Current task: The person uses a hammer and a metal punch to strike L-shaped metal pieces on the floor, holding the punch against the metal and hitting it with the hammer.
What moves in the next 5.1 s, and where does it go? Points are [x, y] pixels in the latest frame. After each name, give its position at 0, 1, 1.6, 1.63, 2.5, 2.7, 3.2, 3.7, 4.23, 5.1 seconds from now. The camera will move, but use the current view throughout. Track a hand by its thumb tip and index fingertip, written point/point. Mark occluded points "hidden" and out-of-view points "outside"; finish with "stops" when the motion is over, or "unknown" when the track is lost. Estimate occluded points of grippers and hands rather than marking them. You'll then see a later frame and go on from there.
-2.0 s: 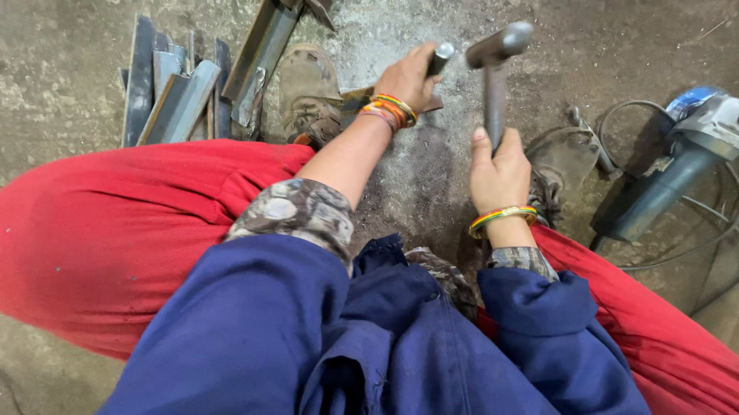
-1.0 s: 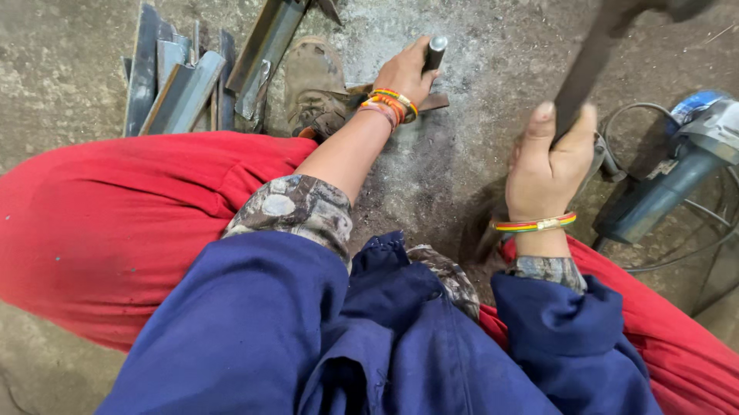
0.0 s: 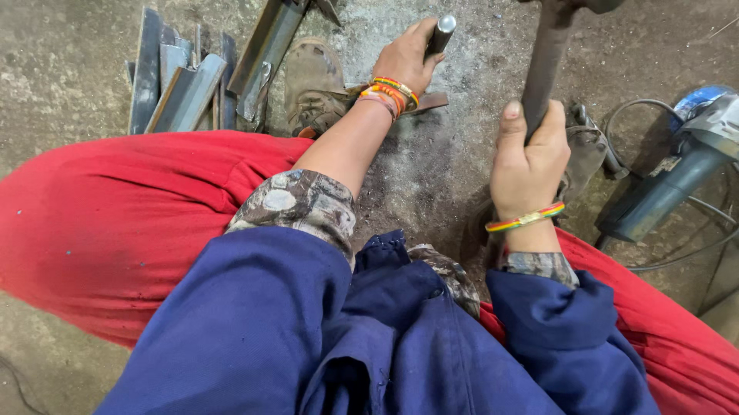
steel hammer: [543, 69] [513, 80] [560, 69] [565, 69] [537, 82] [533, 84] [541, 69] [532, 67] [497, 88] [518, 77]
cylindrical metal punch: [438, 40] [448, 48] [437, 55] [438, 56] [406, 42] [416, 50] [439, 49] [430, 54] [427, 60] [384, 60]
left hand: [441, 56]/[437, 26] [446, 63]/[449, 30] [437, 70]/[434, 44] [438, 69]/[435, 43] [414, 45]/[397, 21] [424, 55]/[404, 24] [439, 63]/[438, 33] [433, 67]/[428, 44] [429, 75]/[426, 43] [389, 54]/[367, 47]
right hand: [511, 105]/[517, 122] [484, 105]/[508, 116] [535, 90]/[540, 113] [535, 92]/[541, 113] [517, 108]/[521, 133] [514, 109]/[517, 132] [507, 106]/[518, 122] [508, 94]/[513, 117] [481, 116]/[492, 137] [494, 105]/[499, 125]

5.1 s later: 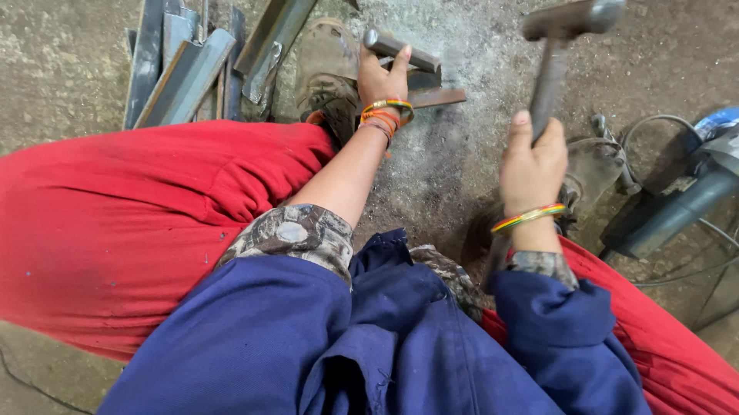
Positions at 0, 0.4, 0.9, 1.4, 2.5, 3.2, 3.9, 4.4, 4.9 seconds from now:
steel hammer: [547, 83] [424, 115] [492, 95] [515, 150] stops
cylindrical metal punch: [402, 52] [419, 69] [394, 70] [355, 107] [360, 173] [365, 177] [356, 183] [364, 188] [373, 184]
rusty L-shaped metal workpiece: [415, 90] [415, 90] [415, 90] [415, 90] [398, 115] [373, 97] [399, 107] [401, 122] [417, 134]
left hand: [408, 47]/[385, 37] [426, 73]/[416, 64] [397, 65]/[382, 62] [351, 96]/[334, 106] [379, 162]/[362, 166] [381, 167]/[364, 173] [372, 176]/[358, 181] [368, 185]/[354, 184] [391, 182]/[374, 179]
right hand: [519, 111]/[521, 132] [428, 142]/[455, 144] [477, 124]/[492, 137] [461, 140]/[472, 140] [433, 100]/[431, 104] [418, 129]/[421, 101] [432, 117]/[423, 124] [419, 135]/[409, 139] [411, 150]/[405, 152]

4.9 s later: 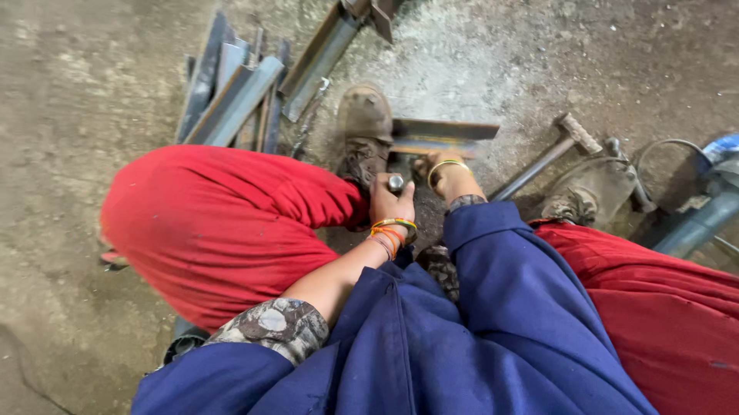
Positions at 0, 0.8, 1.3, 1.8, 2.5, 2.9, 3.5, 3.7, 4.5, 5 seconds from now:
steel hammer: [536, 166] [531, 168] [551, 181] [537, 198] [524, 201] [658, 174] [631, 174] [572, 189] [651, 189] [698, 198]
cylindrical metal punch: [395, 184] [402, 164] [425, 150] [451, 127] [484, 131] [496, 127] [489, 132] [494, 121] [508, 130] [513, 131]
rusty L-shaped metal workpiece: [439, 136] [432, 149] stops
left hand: [412, 183]/[396, 179] [419, 164]/[405, 164] [426, 144]/[416, 139] [459, 125]/[452, 115] [492, 134]/[491, 120] [501, 139]/[502, 121] [503, 142]/[491, 123] [506, 137]/[488, 122] [512, 147]/[510, 119] [511, 148]/[511, 122]
right hand: [430, 150]/[423, 152] [504, 186]/[535, 189] [548, 165]/[543, 172] [528, 176]/[532, 185] [520, 180]/[518, 189] [638, 167]/[627, 178] [573, 209]/[595, 196] [547, 211]/[575, 197] [602, 224]/[593, 225] [620, 232]/[604, 227]

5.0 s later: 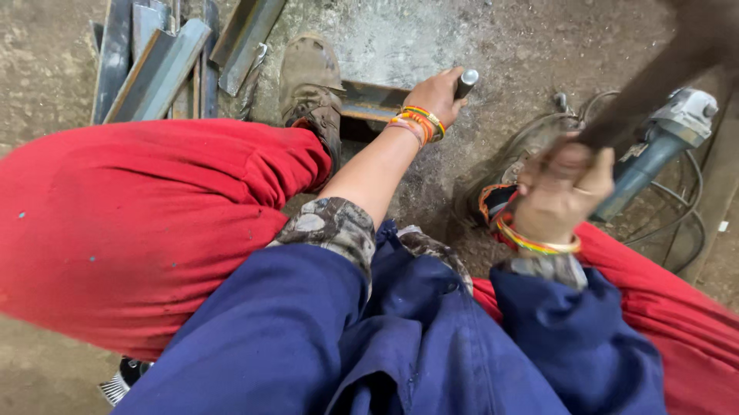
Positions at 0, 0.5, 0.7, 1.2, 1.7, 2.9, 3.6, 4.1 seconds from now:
steel hammer: [635, 101] [592, 83] [585, 82] [550, 93] [521, 113] [468, 140] [472, 148] [472, 141]
cylindrical metal punch: [463, 85] [445, 81] [446, 82] [448, 81] [444, 88] [385, 101] [363, 79] [364, 89]
left hand: [461, 103]/[461, 77] [454, 92]/[441, 62] [454, 93]/[444, 67] [452, 96]/[446, 64] [446, 103]/[443, 80] [384, 108]/[379, 96] [379, 91]/[356, 91] [383, 89]/[363, 83]
right hand: [568, 153]/[552, 156] [571, 126]/[546, 153] [568, 121]/[543, 151] [526, 137]/[514, 156] [500, 147]/[506, 164] [467, 163]/[479, 173] [470, 172]/[483, 183] [469, 166]/[483, 178]

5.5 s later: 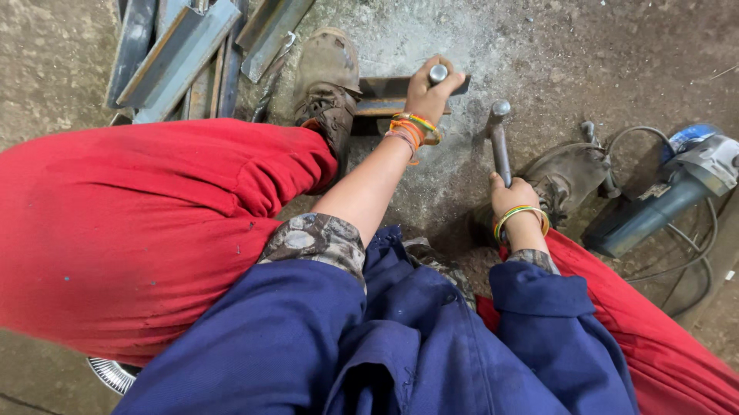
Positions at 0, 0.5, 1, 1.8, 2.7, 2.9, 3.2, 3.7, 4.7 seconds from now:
steel hammer: [500, 150] [498, 153] [496, 149] [578, 120] [531, 115] [556, 109] [534, 118] [580, 110] [564, 109]
cylindrical metal punch: [438, 77] [448, 84] [451, 84] [451, 75] [451, 80] [456, 85] [463, 104] [438, 75] [455, 71]
left hand: [461, 74]/[449, 81] [473, 85]/[459, 86] [473, 90]/[461, 89] [478, 79]/[465, 80] [475, 85]/[461, 86] [481, 94]/[468, 95] [482, 112]/[470, 105] [460, 63]/[451, 67] [469, 78]/[460, 63]
right hand: [494, 173]/[504, 192] [491, 174]/[504, 190] [491, 172]/[501, 186] [546, 158]/[533, 169] [514, 154]/[507, 173] [536, 147]/[521, 166] [513, 156]/[509, 170] [557, 149]/[537, 167] [542, 150]/[528, 167]

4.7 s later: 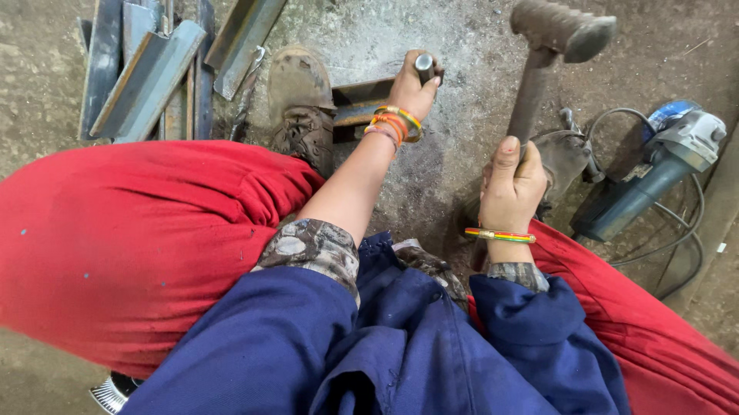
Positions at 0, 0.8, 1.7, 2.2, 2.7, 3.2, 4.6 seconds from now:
steel hammer: [529, 98] [538, 105] [544, 96] [508, 95] [511, 96] [547, 86] [476, 107]
cylindrical metal punch: [426, 70] [437, 65] [436, 60] [434, 61] [438, 60] [442, 54] [434, 68]
left hand: [440, 76]/[430, 63] [446, 80]/[445, 60] [446, 70]/[443, 48] [445, 67]/[442, 42] [445, 68]/[442, 43] [446, 70]/[443, 43] [441, 78]/[437, 56]
right hand: [511, 141]/[501, 159] [512, 151]/[502, 158] [524, 139]/[512, 155] [497, 135]/[496, 152] [494, 141]/[494, 152] [520, 143]/[505, 153] [474, 138]/[467, 160]

